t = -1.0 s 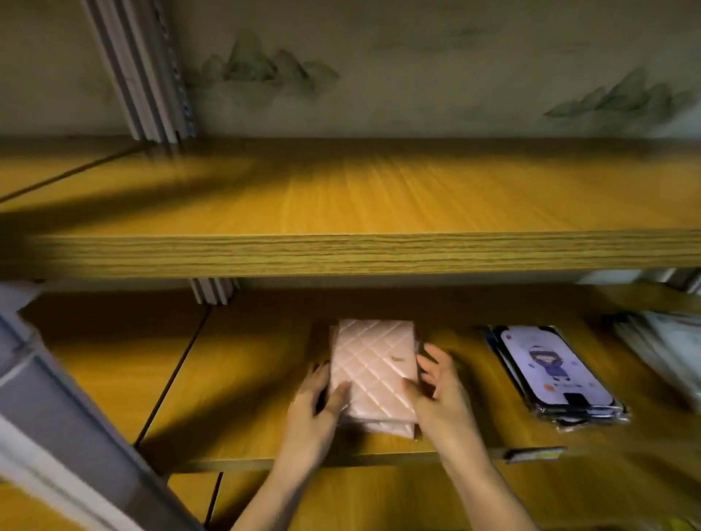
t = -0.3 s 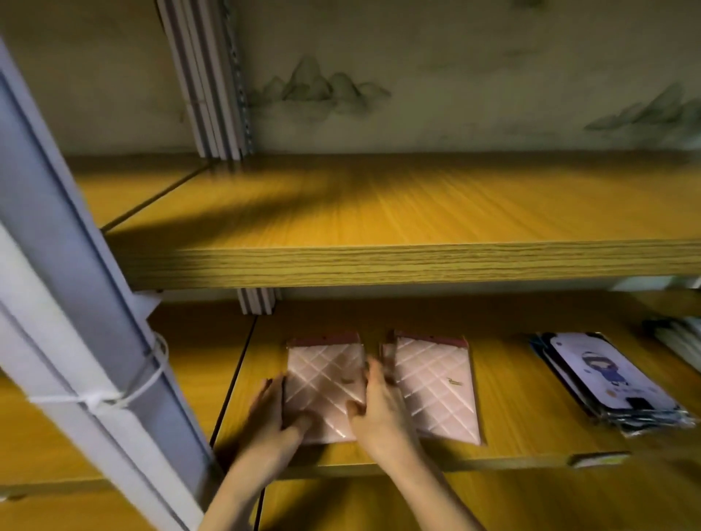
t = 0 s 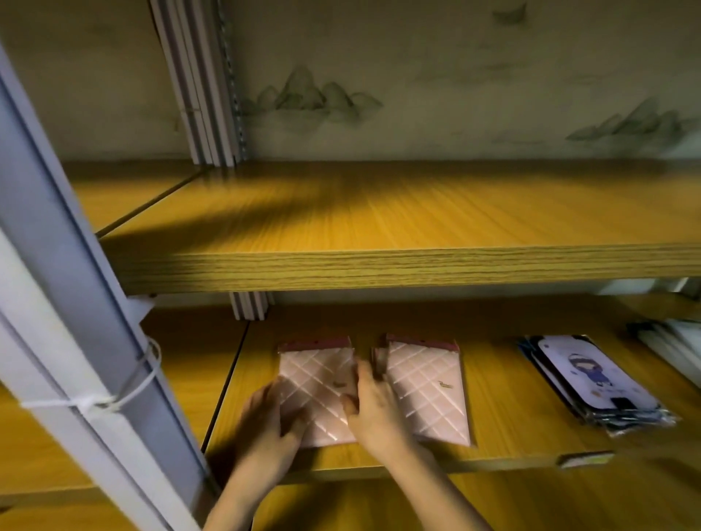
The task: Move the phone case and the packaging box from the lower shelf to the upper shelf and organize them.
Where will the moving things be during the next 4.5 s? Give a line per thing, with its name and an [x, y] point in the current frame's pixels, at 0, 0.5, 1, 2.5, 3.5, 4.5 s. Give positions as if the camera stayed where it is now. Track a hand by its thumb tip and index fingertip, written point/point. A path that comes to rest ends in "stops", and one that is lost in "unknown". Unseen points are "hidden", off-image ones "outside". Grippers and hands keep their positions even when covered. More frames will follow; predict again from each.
pink quilted case: [427, 390] [432, 388] [423, 386] [405, 388] stops
stack of purple cartoon phone cases: [592, 373] [592, 373] [592, 373] [609, 349] [519, 375] [518, 379]
stack of purple cartoon phone cases: hidden hidden hidden [640, 411] [625, 374] [602, 377]
left hand: [308, 403]/[285, 371] [413, 395]/[404, 351] [406, 409]/[385, 358] [605, 360]/[575, 333] [521, 382]/[509, 344] [602, 381]/[577, 353]
right hand: [342, 391]/[350, 349] [438, 394]/[470, 358] [430, 408]/[444, 349] [640, 365]/[623, 333] [578, 379]/[556, 341] [626, 390]/[616, 349]

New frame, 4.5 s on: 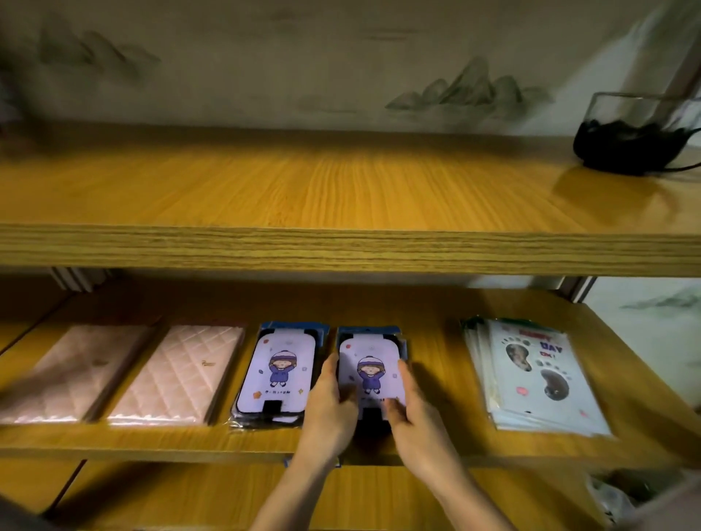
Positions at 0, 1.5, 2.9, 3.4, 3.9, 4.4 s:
white Happy Day footprint packages: [540, 372] [568, 369] [472, 372] stops
left hand: [358, 381]/[353, 348] [556, 370]/[520, 340] [462, 382]/[435, 345] [472, 385]/[449, 332] [569, 370]/[525, 335] [553, 380]/[526, 338]
right hand: [381, 392]/[399, 346] [594, 383]/[588, 358] [490, 379]/[504, 340] [495, 374]/[508, 325] [592, 390]/[593, 353] [590, 396]/[577, 350]

